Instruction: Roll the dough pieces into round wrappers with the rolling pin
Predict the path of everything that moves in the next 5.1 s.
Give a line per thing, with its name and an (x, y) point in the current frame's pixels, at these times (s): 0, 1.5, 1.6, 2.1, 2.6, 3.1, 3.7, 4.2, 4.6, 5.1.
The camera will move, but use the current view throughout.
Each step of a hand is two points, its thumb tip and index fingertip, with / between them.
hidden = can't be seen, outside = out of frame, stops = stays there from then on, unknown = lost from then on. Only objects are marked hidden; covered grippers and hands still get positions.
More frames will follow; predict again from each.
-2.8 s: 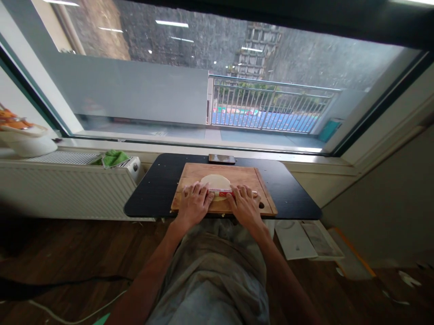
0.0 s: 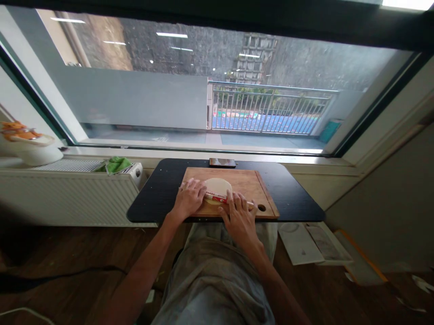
wooden rolling pin with red label: (218, 198) (220, 192) (219, 193) (219, 195) (220, 191) (220, 192) (215, 190) stops
right hand: (222, 206)/(226, 190) (223, 204)/(227, 188) (223, 204)/(226, 189) (223, 204)/(223, 189) (225, 203)/(227, 191) (227, 197)/(228, 187) (227, 179)/(223, 172) (227, 182)/(228, 174) (229, 185)/(229, 179) (227, 177)/(225, 166)

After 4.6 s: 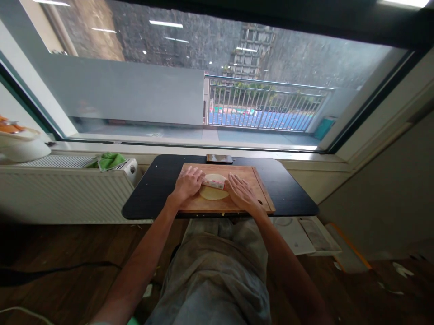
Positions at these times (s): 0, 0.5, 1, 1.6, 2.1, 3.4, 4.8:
left hand: (203, 175)/(202, 174) (204, 194)/(201, 182) (206, 197)/(203, 184) (205, 190)/(204, 182) (202, 187)/(203, 181) (190, 183)/(193, 187) (190, 175)/(189, 179)
right hand: (226, 181)/(227, 175) (225, 173)/(222, 162) (226, 174)/(226, 163) (229, 177)/(230, 166) (232, 177)/(231, 173) (212, 161)/(215, 168) (224, 174)/(224, 182)

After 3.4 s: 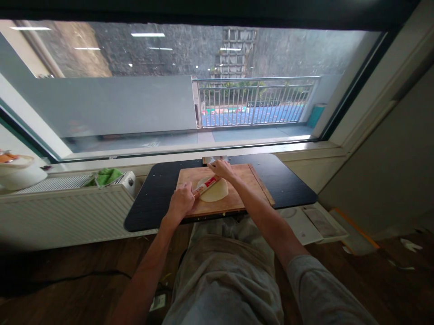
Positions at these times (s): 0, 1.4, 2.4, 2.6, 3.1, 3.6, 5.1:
wooden rolling pin with red label: (206, 184) (208, 188) (207, 193) (208, 193) (211, 195) (215, 199) (227, 200)
left hand: (189, 188)/(192, 192) (187, 180)/(188, 185) (192, 194)/(191, 197) (198, 199)/(196, 201) (210, 198)/(204, 205) (218, 196)/(211, 205) (229, 189)/(222, 196)
right hand: (208, 164)/(212, 170) (221, 175)/(223, 182) (219, 174)/(221, 179) (215, 171)/(216, 177) (210, 169)/(211, 175) (207, 171)/(210, 177) (210, 174)/(215, 178)

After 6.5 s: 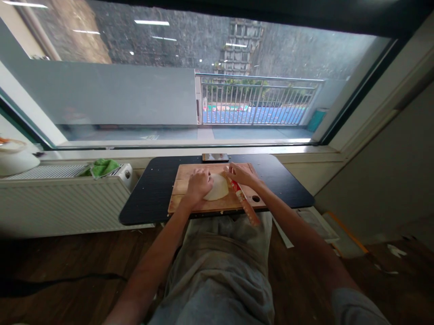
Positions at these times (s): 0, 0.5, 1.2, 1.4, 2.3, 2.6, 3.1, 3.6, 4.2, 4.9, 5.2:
wooden rolling pin with red label: (241, 196) (246, 189) (230, 179) (219, 182) (226, 183) (228, 181) (225, 183) (227, 178) (225, 184) (221, 178) (220, 179)
left hand: (212, 177)/(211, 177) (215, 178)/(206, 177) (191, 172)/(190, 177) (191, 166)/(190, 169) (216, 168)/(213, 161) (221, 166)/(219, 158) (210, 174)/(211, 173) (220, 167)/(217, 162) (212, 176)/(212, 179) (205, 173)/(204, 174) (204, 175)/(204, 175)
right hand: (226, 170)/(228, 173) (236, 187)/(236, 180) (221, 181)/(220, 180) (214, 188)/(211, 183) (232, 176)/(232, 168) (235, 174)/(234, 169) (228, 183)/(227, 173) (233, 170)/(233, 168) (226, 182)/(230, 176) (227, 173)/(226, 165) (226, 174)/(222, 162)

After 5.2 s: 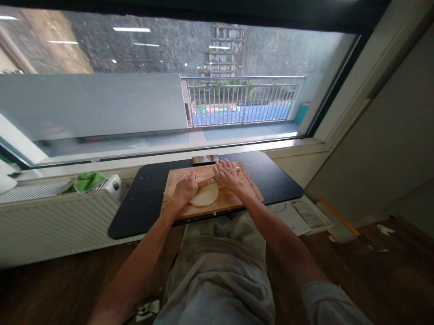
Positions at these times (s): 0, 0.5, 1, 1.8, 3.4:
wooden rolling pin with red label: (211, 180) (207, 180) (207, 180) (203, 181) (186, 186)
left hand: (194, 177)/(195, 177) (195, 183)/(196, 180) (202, 187)/(203, 185) (205, 193)/(206, 186) (183, 181)/(182, 185)
right hand: (216, 174)/(212, 162) (214, 167)/(213, 157) (210, 168)/(209, 157) unknown

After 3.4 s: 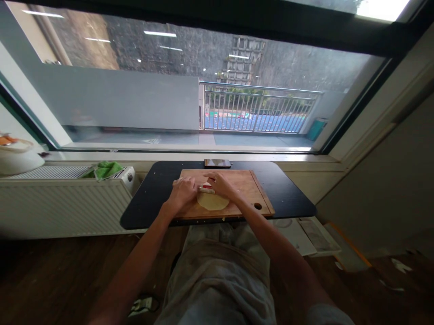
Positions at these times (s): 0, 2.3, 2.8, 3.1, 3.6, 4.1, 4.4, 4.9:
wooden rolling pin with red label: (197, 188) (207, 183) (206, 181) (206, 184) (207, 183) (207, 182) (204, 195) (207, 195)
left hand: (195, 182)/(193, 186) (196, 179)/(198, 175) (199, 172)/(199, 166) (204, 180)/(203, 175) (215, 186)/(214, 178) (222, 188)/(219, 180) (216, 205)/(220, 191) (198, 196)/(200, 190)

